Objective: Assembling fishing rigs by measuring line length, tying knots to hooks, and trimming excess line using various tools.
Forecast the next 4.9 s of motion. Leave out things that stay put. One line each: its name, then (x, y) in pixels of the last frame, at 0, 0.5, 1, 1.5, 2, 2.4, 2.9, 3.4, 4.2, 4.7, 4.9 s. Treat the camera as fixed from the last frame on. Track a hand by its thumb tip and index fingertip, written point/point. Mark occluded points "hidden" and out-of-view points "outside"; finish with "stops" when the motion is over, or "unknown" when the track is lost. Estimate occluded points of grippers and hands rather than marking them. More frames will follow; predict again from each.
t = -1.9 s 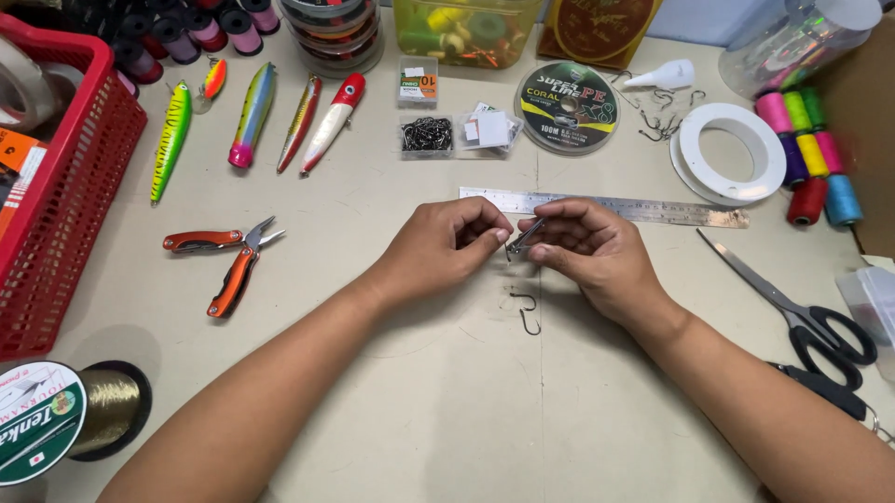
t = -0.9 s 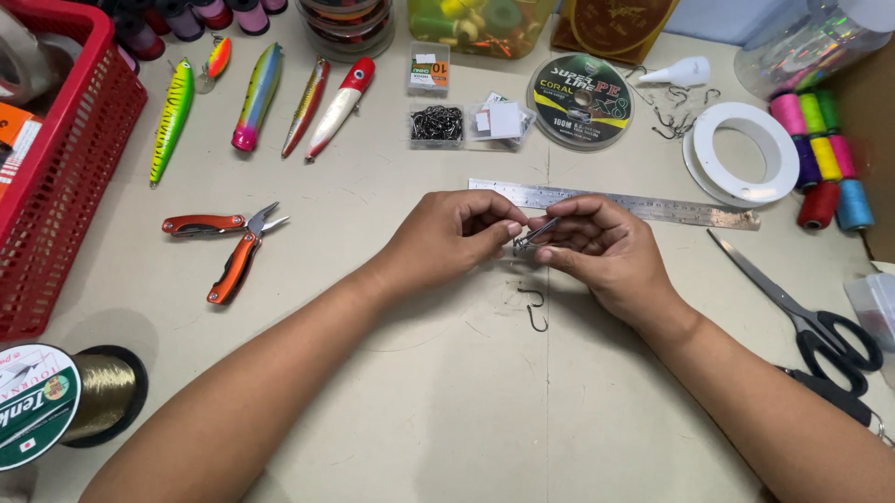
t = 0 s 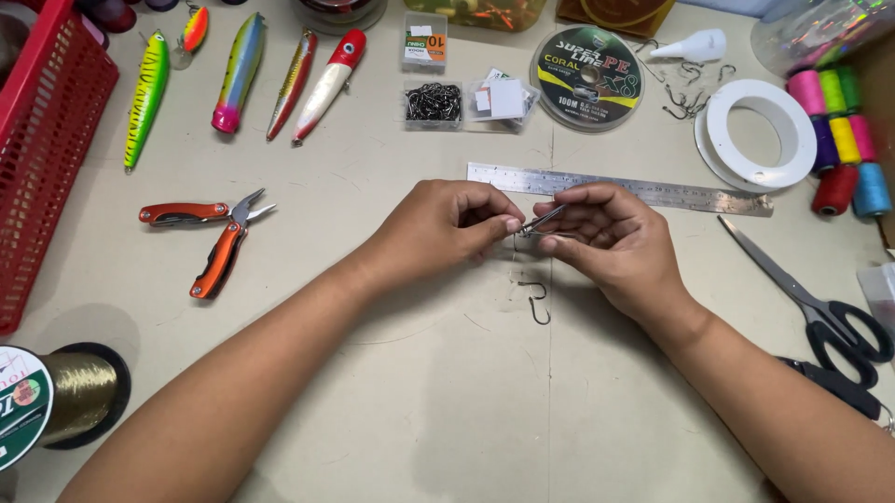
metal nail clipper: (541, 224) (537, 230) (535, 237) (527, 246) (528, 248) (528, 249) (595, 204) (679, 273) hidden hidden hidden
fishing line rig with three hooks: (527, 279) (525, 280) (523, 280) (519, 280) (519, 280) (519, 280) (523, 278) (531, 282) (563, 312) (664, 347) (678, 365)
left hand: (508, 223)/(516, 223) (512, 223)/(514, 225) (511, 225)/(513, 229) (509, 222)/(515, 218) (507, 221)/(519, 204) (508, 220)/(518, 204) (510, 214)/(519, 206) (512, 201)/(522, 194) (535, 233)/(544, 204) (627, 306)/(636, 245) (645, 343)/(656, 282)
right hand: (546, 247)/(561, 196) (544, 256)/(555, 204) (539, 264)/(555, 220) (533, 266)/(549, 235) (530, 265)/(546, 244) (533, 262)/(548, 247) (591, 227)/(614, 186) (667, 288)/(672, 267) (591, 301)/(566, 297) (730, 322)/(682, 313) (746, 339)/(694, 330)

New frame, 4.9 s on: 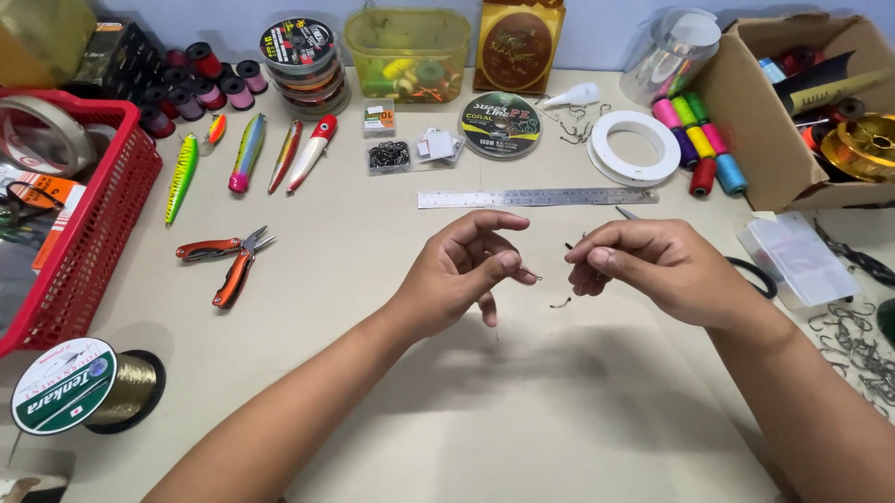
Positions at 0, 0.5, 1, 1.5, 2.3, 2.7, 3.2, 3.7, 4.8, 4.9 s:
fishing line rig with three hooks: (555, 279) (540, 275) (515, 262) (497, 259) (476, 256) (474, 259) (481, 212) (504, 226) (500, 216) (501, 215)
left hand: (517, 257)/(527, 225) (496, 267)/(510, 245) (480, 241)/(485, 240) (471, 223)/(475, 227) (455, 227)/(458, 230) (449, 225)/(453, 227) (432, 202)/(438, 201) (417, 216)/(423, 212) (410, 192)/(416, 187) (411, 195)/(417, 190)
right hand: (596, 255)/(570, 261) (557, 262)/(547, 264) (532, 255)/(514, 247) (514, 256)/(487, 239) (514, 235)/(503, 228) (512, 244)/(505, 237) (536, 201)/(532, 193) (565, 219)/(559, 209) (553, 201)/(537, 194) (553, 199)/(537, 192)

